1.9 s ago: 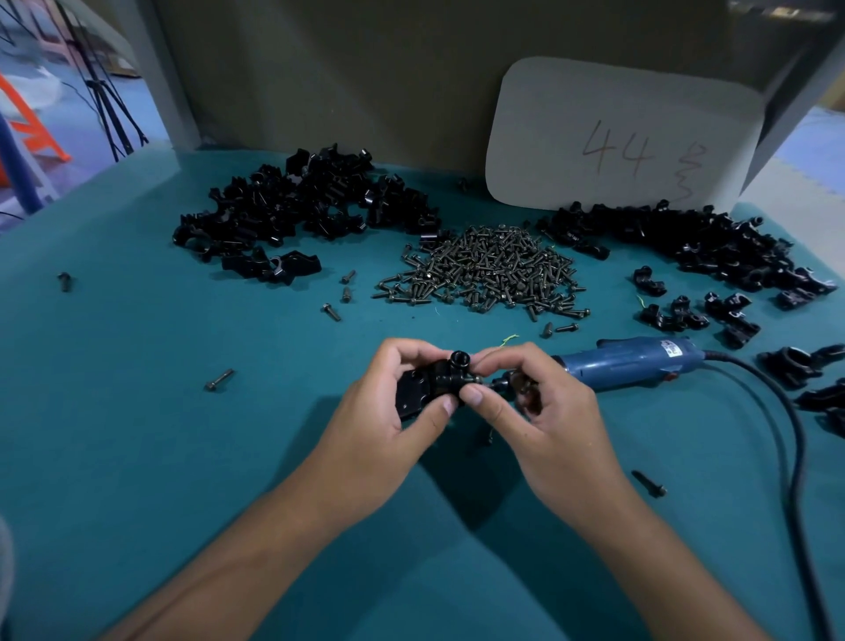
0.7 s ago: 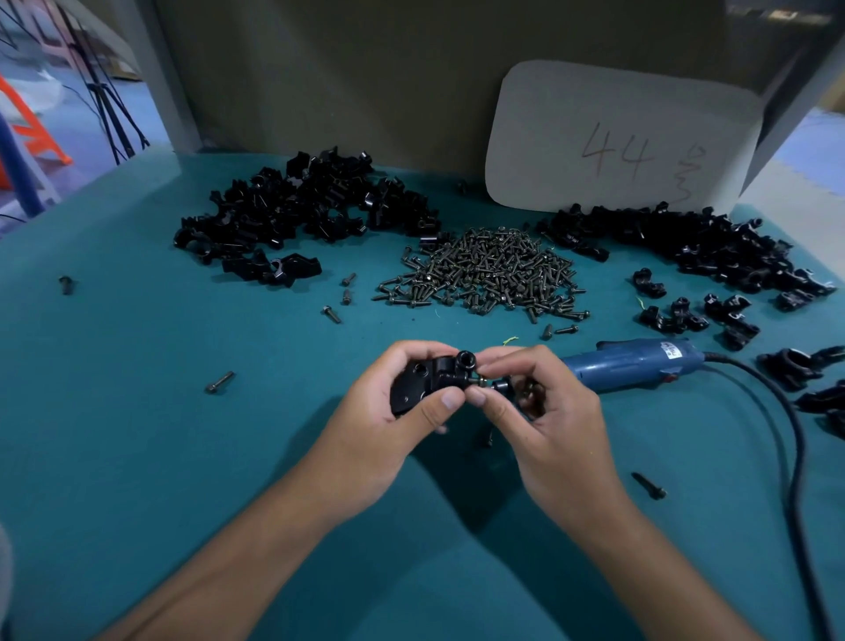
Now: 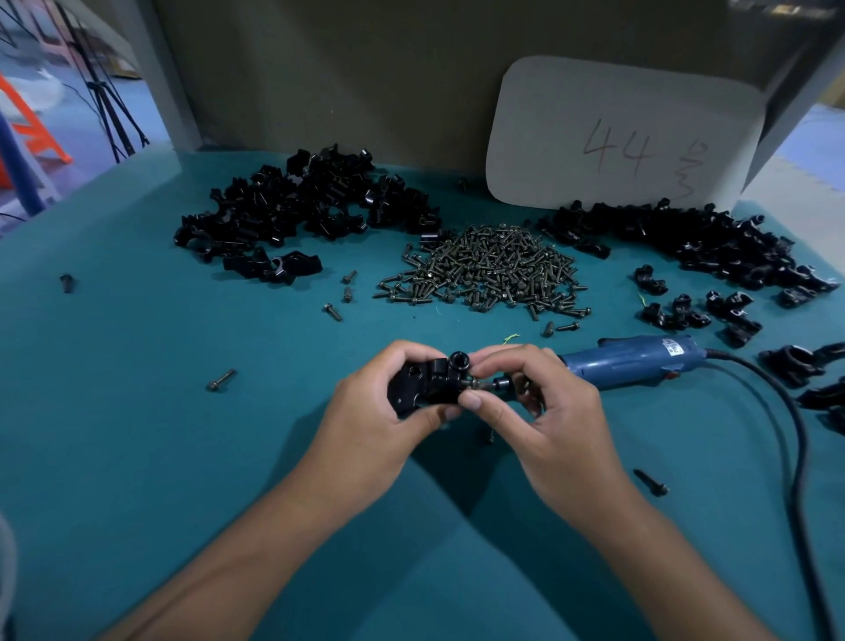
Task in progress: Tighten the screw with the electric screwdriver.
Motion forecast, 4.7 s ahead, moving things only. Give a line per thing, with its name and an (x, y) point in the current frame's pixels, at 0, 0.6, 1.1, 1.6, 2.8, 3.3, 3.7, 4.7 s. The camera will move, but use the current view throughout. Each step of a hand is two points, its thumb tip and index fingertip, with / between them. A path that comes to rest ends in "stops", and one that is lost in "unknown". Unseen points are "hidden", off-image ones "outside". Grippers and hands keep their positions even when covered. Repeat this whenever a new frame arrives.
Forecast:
black plastic clamp assembly: (428, 382) (431, 384) (434, 385) (440, 388) (417, 352) (430, 361) (429, 360) (435, 370)
dark metal screw: hidden hidden hidden hidden (490, 355) (482, 362) (474, 371) (478, 378)
left hand: (466, 405)/(447, 366) (463, 408)/(449, 376) (460, 407)/(451, 376) (468, 408)/(455, 385) (433, 376)/(439, 347) (453, 381)/(455, 358) (452, 384)/(449, 359) (447, 399)/(463, 369)
right hand: (468, 385)/(475, 368) (467, 391)/(480, 374) (476, 379)/(480, 373) (490, 362)/(491, 406) (508, 354)/(515, 335) (490, 368)/(493, 352) (487, 377)/(485, 369) (497, 378)/(497, 375)

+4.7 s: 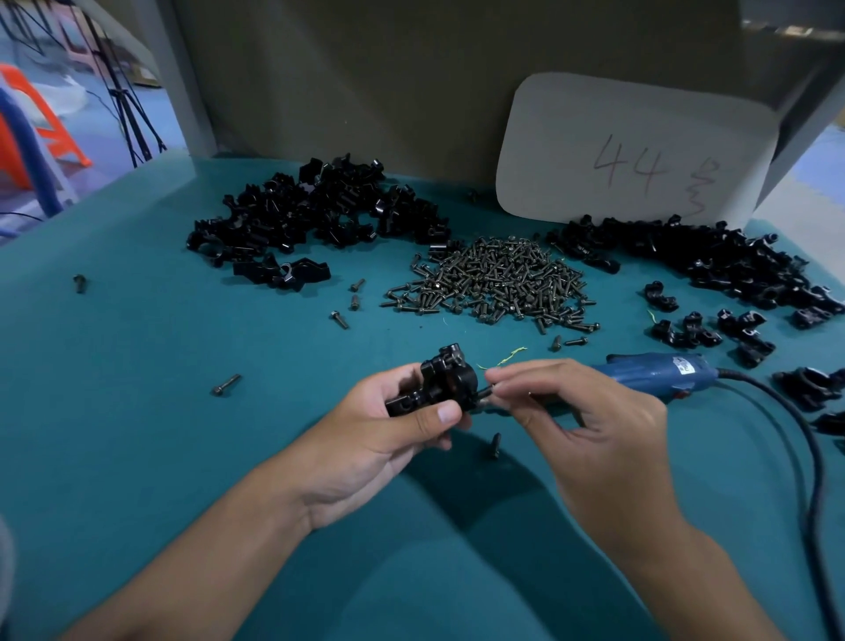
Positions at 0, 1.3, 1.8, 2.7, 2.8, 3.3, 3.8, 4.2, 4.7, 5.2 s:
blue electric screwdriver: (629, 375) (629, 375) (629, 375) (629, 375) (609, 382) (638, 366) (704, 303) (678, 310) (673, 318) (657, 327)
black plastic clamp assembly: (441, 382) (439, 386) (450, 399) (420, 369) (405, 355) (401, 353) (433, 390) (436, 399) (442, 409) (434, 406)
dark metal screw: (485, 391) (483, 399) (476, 391) (463, 376) (446, 357) (440, 355) (471, 397) (478, 404) (482, 427) (474, 423)
left hand: (453, 412)/(469, 382) (460, 418)/(457, 382) (469, 427)/(458, 390) (450, 395)/(437, 362) (434, 376)/(426, 352) (425, 377)/(425, 362) (461, 408)/(457, 342) (464, 418)/(462, 355) (464, 432)/(470, 375) (462, 434)/(467, 406)
right hand: (504, 392)/(505, 389) (487, 401)/(493, 409) (494, 398)/(505, 426) (594, 330)/(575, 395) (605, 353)/(615, 393) (628, 348)/(628, 356) (679, 260)/(720, 238) (656, 265)/(692, 254) (652, 274)/(694, 259) (641, 284)/(684, 267)

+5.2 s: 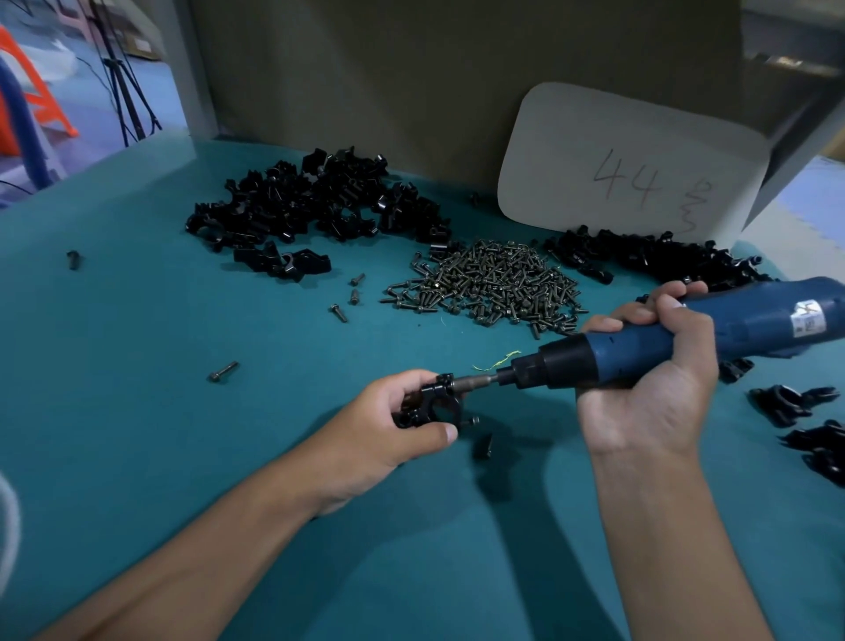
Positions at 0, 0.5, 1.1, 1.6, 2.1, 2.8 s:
blue electric screwdriver: (657, 341) (652, 346) (658, 349) (673, 316) (694, 345) (671, 355)
black plastic clamp assembly: (432, 403) (431, 403) (433, 406) (440, 410) (436, 384) (438, 395)
dark metal screw: (470, 422) (471, 425) hidden hidden (469, 396) (470, 409)
left hand: (458, 432)/(464, 405) (462, 418)/(459, 408) (466, 422)/(463, 419) (467, 428)/(474, 416) (442, 392)/(464, 382) (442, 403)/(464, 385)
right hand: (639, 298)/(680, 284) (634, 303)/(676, 288) (637, 310)/(677, 290) (654, 282)/(709, 237) (698, 294)/(748, 270) (680, 297)/(723, 274)

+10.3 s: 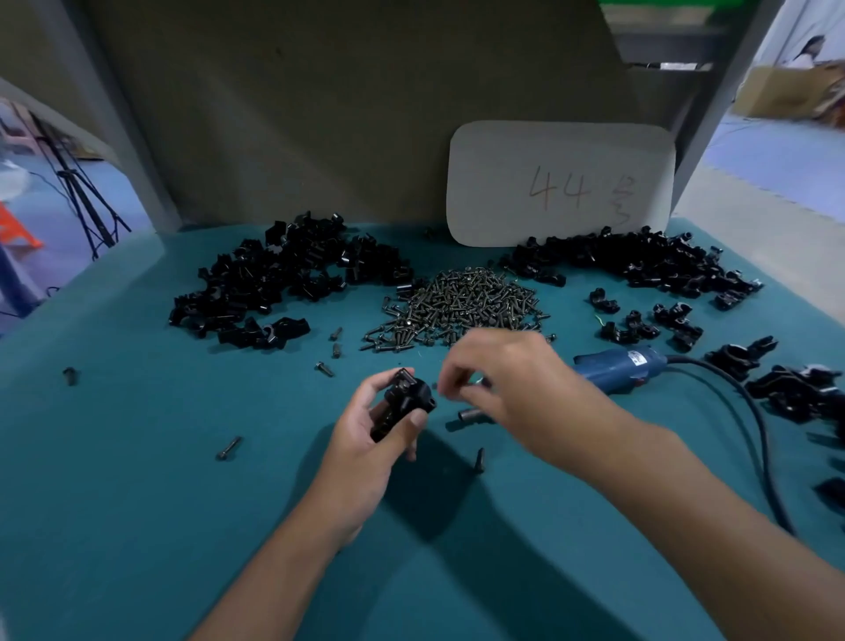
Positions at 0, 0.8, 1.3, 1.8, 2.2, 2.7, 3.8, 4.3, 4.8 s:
blue electric screwdriver: (588, 375) (588, 375) (588, 375) (588, 375) (588, 375) (588, 375) (563, 374) (639, 336) (614, 340)
black plastic clamp assembly: (403, 402) (406, 404) (408, 405) (409, 407) (408, 405) (414, 413) (396, 406) (396, 399) (420, 416)
dark metal screw: (479, 460) (461, 426) (450, 404) (446, 408) (447, 403) hidden (434, 399) (436, 395) (453, 418)
left hand: (427, 412)/(417, 378) (425, 413)/(417, 373) (430, 419)/(429, 373) (430, 427)/(431, 380) (429, 420)/(428, 375) (439, 429)/(435, 387) (416, 406)/(409, 371) (420, 404)/(410, 364) (445, 431)/(441, 387)
right hand: (453, 385)/(446, 388) (464, 462)/(467, 454) (461, 403)/(456, 400) (441, 407)/(463, 389) (448, 404)/(451, 406) (460, 403)/(477, 414) (545, 345)/(571, 380) (634, 303)/(634, 301) (586, 309)/(614, 283)

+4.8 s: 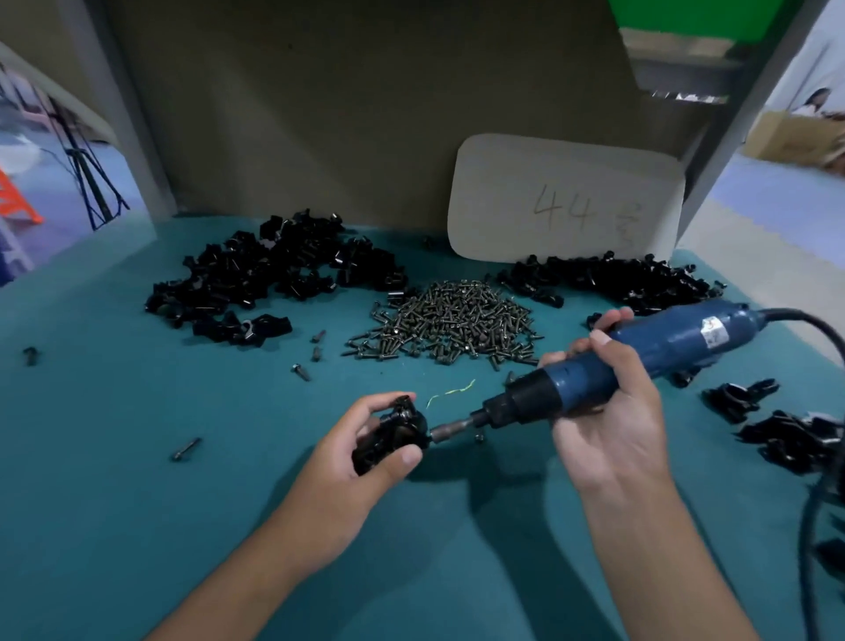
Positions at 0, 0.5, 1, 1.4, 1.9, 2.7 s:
blue electric screwdriver: (607, 370) (625, 372) (620, 375) (616, 380) (628, 378) (610, 409)
black plastic clamp assembly: (392, 434) (392, 436) (395, 437) (397, 440) (401, 453) (385, 429)
left hand: (417, 453)/(418, 403) (423, 457)/(422, 410) (415, 460)/(424, 417) (417, 461)/(423, 419) (414, 449)/(436, 426) (402, 443)/(397, 393)
right hand: (580, 334)/(612, 308) (588, 336)/(633, 310) (587, 339)/(634, 319) (581, 343)/(626, 319) (604, 338)/(635, 317) (597, 367)/(609, 374)

